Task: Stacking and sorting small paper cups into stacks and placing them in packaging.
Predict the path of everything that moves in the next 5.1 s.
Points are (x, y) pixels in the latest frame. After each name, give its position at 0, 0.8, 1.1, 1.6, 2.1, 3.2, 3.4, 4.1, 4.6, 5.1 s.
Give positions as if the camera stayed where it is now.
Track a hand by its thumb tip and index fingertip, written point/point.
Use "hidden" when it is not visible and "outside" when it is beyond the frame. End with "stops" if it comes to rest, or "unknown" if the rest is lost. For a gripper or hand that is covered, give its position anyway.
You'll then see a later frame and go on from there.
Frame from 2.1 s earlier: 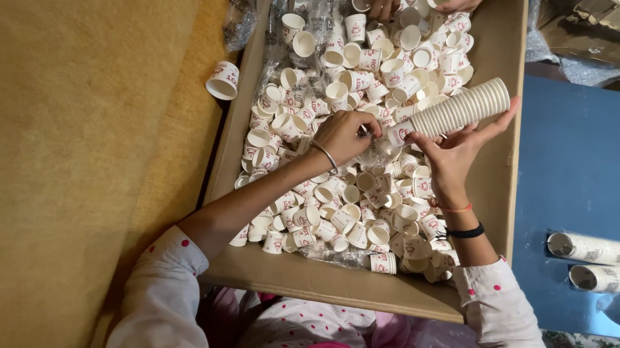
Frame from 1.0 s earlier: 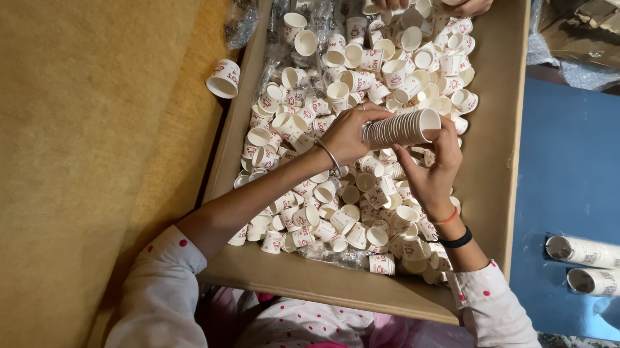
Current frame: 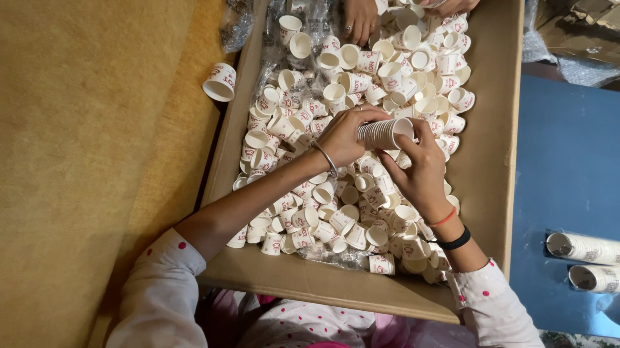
tall stack of white paper cups: (385, 134) (380, 135) (380, 140) (371, 156) (364, 168) (385, 130) (401, 130) outside outside hidden
clear plastic sleeve: (367, 148) (370, 149) (378, 144) (373, 154) (364, 168) (385, 130) (401, 130) outside outside hidden
left hand: (373, 147)/(390, 121) (370, 149)/(391, 117) (380, 149)/(405, 120) (395, 151)/(386, 110) (385, 170)/(393, 139) (366, 101)/(356, 100) (357, 99)/(349, 94) (362, 106)/(356, 83) (363, 111)/(359, 88) (361, 102)/(354, 78)
right hand: (378, 154)/(390, 137) (378, 157)/(381, 138) (366, 171)/(373, 145) (409, 135)/(403, 144) (399, 138)/(409, 117) (382, 151)/(397, 123) (398, 160)/(417, 127) outside (491, 156)/(517, 148) (286, 251)/(272, 241)

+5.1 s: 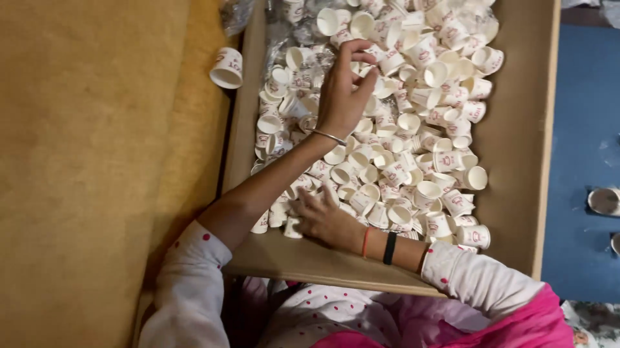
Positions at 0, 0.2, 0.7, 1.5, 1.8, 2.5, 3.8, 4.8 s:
tall stack of white paper cups: hidden hidden hidden hidden hidden hidden (382, 104) (383, 120)
clear printed plastic sleeve: (365, 235) (367, 235) (373, 236) (390, 168) (402, 175) (378, 156) (344, 162) (344, 162)
left hand: (376, 70)/(366, 43) (375, 74)/(366, 48) (376, 75)/(368, 53) (379, 81)/(375, 69) (380, 83)/(376, 77) (381, 84)/(379, 82) (399, 112)/(394, 87) (403, 132)/(401, 109)
right hand: (309, 233)/(294, 224) (342, 225)/(311, 194) (349, 239)/(331, 213) (347, 208)/(347, 208) (349, 200)/(334, 191) (348, 196)/(340, 179) (394, 121)/(387, 105) (419, 100)/(404, 101)

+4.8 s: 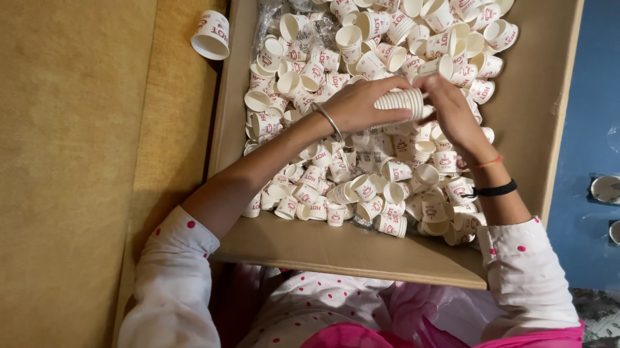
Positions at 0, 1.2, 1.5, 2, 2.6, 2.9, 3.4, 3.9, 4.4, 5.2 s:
tall stack of white paper cups: (392, 104) (383, 81) (382, 86) (391, 85) (388, 95) (384, 94) (382, 94) (382, 100) (378, 84) (385, 101)
short stack of paper cups: hidden (430, 79) (431, 74) (413, 70) hidden hidden hidden hidden hidden hidden
few nested paper cups: hidden hidden hidden hidden hidden hidden (458, 97) (411, 76) hidden hidden
left hand: (412, 119)/(412, 93) (401, 92)/(393, 58) (397, 107)/(390, 68) (408, 87)/(401, 78) (408, 68)/(395, 100) (405, 66)/(393, 98) (394, 61)/(381, 100) (389, 68)/(384, 101) (377, 40)/(401, 80) (397, 71)/(395, 85)
right hand: (433, 85)/(415, 85) (447, 77)/(440, 76) (463, 68)/(453, 67) (430, 84)/(429, 78) (339, 202)/(322, 179) (358, 168)/(338, 146) (480, 67)/(482, 61) (434, 85)/(451, 56) (424, 114)/(411, 93) (365, 148)/(431, 57)

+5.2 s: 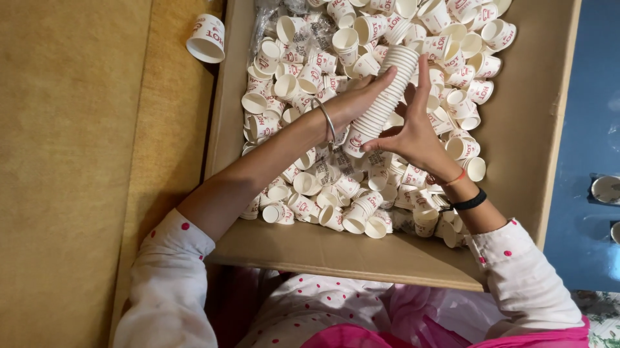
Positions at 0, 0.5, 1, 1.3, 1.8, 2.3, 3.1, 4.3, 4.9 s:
tall stack of white paper cups: (382, 101) (382, 104) (404, 107) (384, 119) (503, 54) (530, 50) (461, 78) (464, 79) (491, 57)
clear printed plastic sleeve: (347, 164) (347, 164) (349, 160) (341, 159) (409, 81) (422, 47) (386, 56) (389, 84) (399, 114)
left hand: (393, 70)/(392, 84) (391, 67)/(408, 77) (385, 67)/(375, 70) (383, 64)/(372, 67) (371, 74)/(365, 64) (377, 80)/(358, 50) (360, 31)/(366, 28) (369, 54)/(365, 38) (379, 74)/(389, 77)
right hand: (362, 148)/(427, 55) (361, 143)/(424, 56) (390, 142)/(436, 66) (374, 156)/(405, 83) (495, 66)/(553, 34) (530, 61)/(560, 24) (451, 89)/(495, 46) (451, 94)/(509, 44) (472, 73)/(550, 38)

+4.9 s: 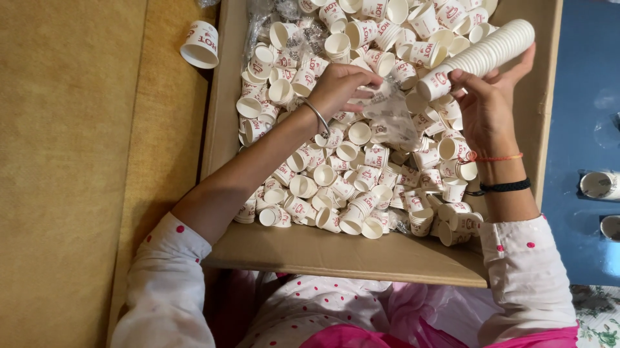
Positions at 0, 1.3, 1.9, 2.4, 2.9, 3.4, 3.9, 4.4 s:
tall stack of white paper cups: (477, 59) (417, 80) (387, 102) (377, 127) (386, 117) (375, 112) stops
clear printed plastic sleeve: (389, 114) (386, 131) (380, 126) (377, 127) (386, 117) (375, 112) stops
left hand: (369, 76)/(380, 79) (384, 128)/(403, 78) (379, 120)/(404, 68) (388, 109)/(403, 87) (398, 142)/(412, 67) (397, 118)/(392, 69) (396, 115)/(395, 80) (391, 116)/(387, 86)
right hand: (459, 74)/(532, 40) (391, 112)/(457, 70) (408, 130)/(383, 108) (380, 124)/(378, 121) (405, 100)/(404, 98) (405, 106)/(417, 68) (418, 93)/(420, 85) (403, 101)/(409, 78)

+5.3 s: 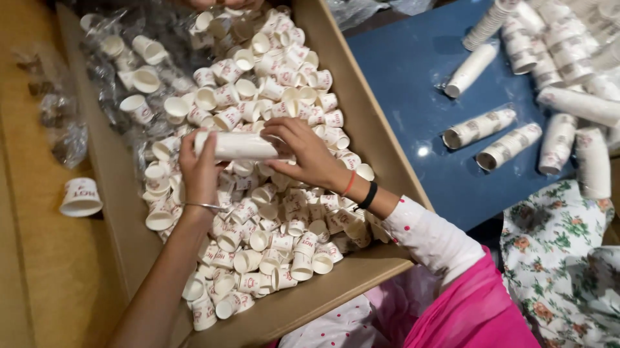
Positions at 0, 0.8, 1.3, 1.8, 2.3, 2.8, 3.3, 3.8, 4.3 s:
tall stack of white paper cups: (242, 146) (252, 137) (334, 92) (467, 82) (452, 107) (437, 130) stops
clear printed plastic sleeve: (242, 146) (252, 137) (334, 92) (467, 82) (452, 107) (437, 130) stops
heap of loose paper cups: (262, 174) (262, 174) (262, 174) (262, 174) (262, 174) (262, 174) (262, 174) (267, 191) (269, 202)
left hand: (213, 135)/(208, 129) (213, 131)/(221, 129) (223, 132)/(213, 123) (226, 135)/(222, 126) (233, 136)/(229, 128) (205, 140)/(195, 132) (195, 164)/(165, 144) (209, 186)/(183, 184) (260, 227)/(248, 231)
right hand: (268, 164)/(266, 134) (284, 152)/(282, 128) (340, 97)/(372, 56) (475, 75)/(516, 52) (426, 100)/(474, 60) (268, 243)/(245, 213) (274, 164)/(274, 138) (299, 144)/(302, 123) (276, 199)/(275, 201)

